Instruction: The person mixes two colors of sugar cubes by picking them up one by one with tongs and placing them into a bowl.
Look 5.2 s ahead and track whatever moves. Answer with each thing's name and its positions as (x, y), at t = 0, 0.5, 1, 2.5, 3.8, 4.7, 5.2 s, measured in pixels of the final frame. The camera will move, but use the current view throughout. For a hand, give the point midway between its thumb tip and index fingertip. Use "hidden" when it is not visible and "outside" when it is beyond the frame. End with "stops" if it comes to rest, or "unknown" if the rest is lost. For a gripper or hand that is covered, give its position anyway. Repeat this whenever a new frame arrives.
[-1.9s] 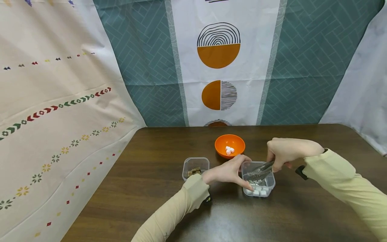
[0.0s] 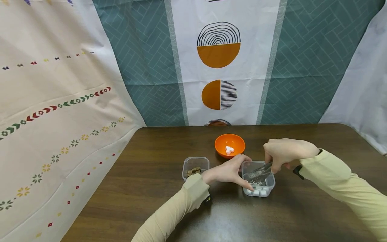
metal tongs: (262, 170) (262, 170) (266, 168) (261, 141) (250, 143) (259, 142) (267, 153)
white sugar cube: hidden (247, 176) (251, 174) (244, 146) (230, 153) stops
right hand: (273, 171) (278, 164) (274, 170) (268, 143) (253, 143) (266, 143) (275, 153)

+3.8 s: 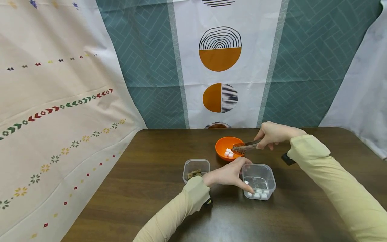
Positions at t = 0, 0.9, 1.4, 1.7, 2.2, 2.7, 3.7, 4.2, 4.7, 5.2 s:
metal tongs: (251, 145) (260, 144) (268, 155) (272, 161) (269, 168) (265, 173) (264, 173) (265, 173) (266, 172) (269, 169)
white sugar cube: (247, 182) (247, 182) (247, 182) (247, 182) (247, 182) hidden hidden (249, 178) (249, 177) (251, 174)
right hand: (254, 145) (267, 145) (276, 155) (279, 162) (274, 170) (271, 174) (267, 177) (267, 176) (270, 172) (275, 170)

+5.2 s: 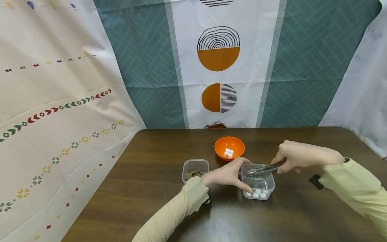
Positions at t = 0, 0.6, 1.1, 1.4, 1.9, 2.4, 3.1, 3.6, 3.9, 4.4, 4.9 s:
metal tongs: (267, 169) (270, 165) (271, 152) (263, 144) (252, 142) (248, 144) (254, 143) (263, 145) (267, 150) (269, 162) (262, 174)
white sugar cube: (250, 175) (253, 170) (252, 156) (246, 148) (237, 145) (235, 147) (233, 155) stops
right hand: (273, 171) (277, 168) (277, 154) (269, 146) (257, 144) (251, 145) (258, 143) (270, 145) (274, 149) (275, 161) (269, 173)

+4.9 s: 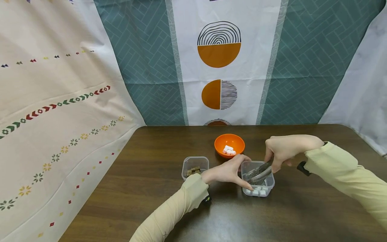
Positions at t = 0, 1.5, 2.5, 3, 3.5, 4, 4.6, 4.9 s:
metal tongs: (262, 171) (259, 173) (258, 171) (261, 169) (265, 166) (267, 162) (266, 150) (261, 142)
white sugar cube: hidden hidden (247, 177) (248, 175) (251, 171) (252, 167) (249, 156) (244, 148)
right hand: (270, 171) (264, 174) (267, 170) (266, 171) (270, 168) (273, 163) (272, 151) (267, 143)

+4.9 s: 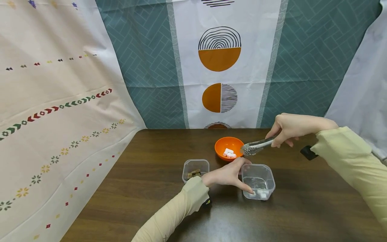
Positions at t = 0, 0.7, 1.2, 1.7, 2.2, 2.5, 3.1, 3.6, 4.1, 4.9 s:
metal tongs: (261, 145) (248, 143) (248, 143) (255, 144) (265, 152) (267, 160) (265, 174) (263, 177) stops
white sugar cube: (245, 150) (234, 147) (235, 155) stops
right hand: (267, 145) (252, 144) (251, 143) (260, 144) (272, 151) (275, 158) (272, 173) (269, 177) stops

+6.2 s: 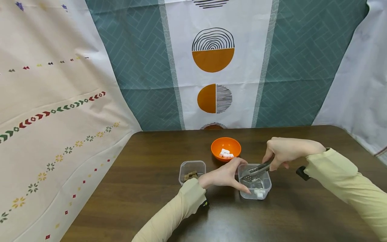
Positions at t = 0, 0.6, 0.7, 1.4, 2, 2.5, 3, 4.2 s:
metal tongs: (259, 171) (262, 159) (262, 155) (245, 141) (245, 141) (255, 145) (265, 160) (261, 175)
white sugar cube: (245, 179) (246, 166) (245, 160) (232, 145) (231, 152) stops
right hand: (266, 169) (269, 159) (269, 154) (250, 141) (250, 142) (262, 145) (272, 158) (271, 174)

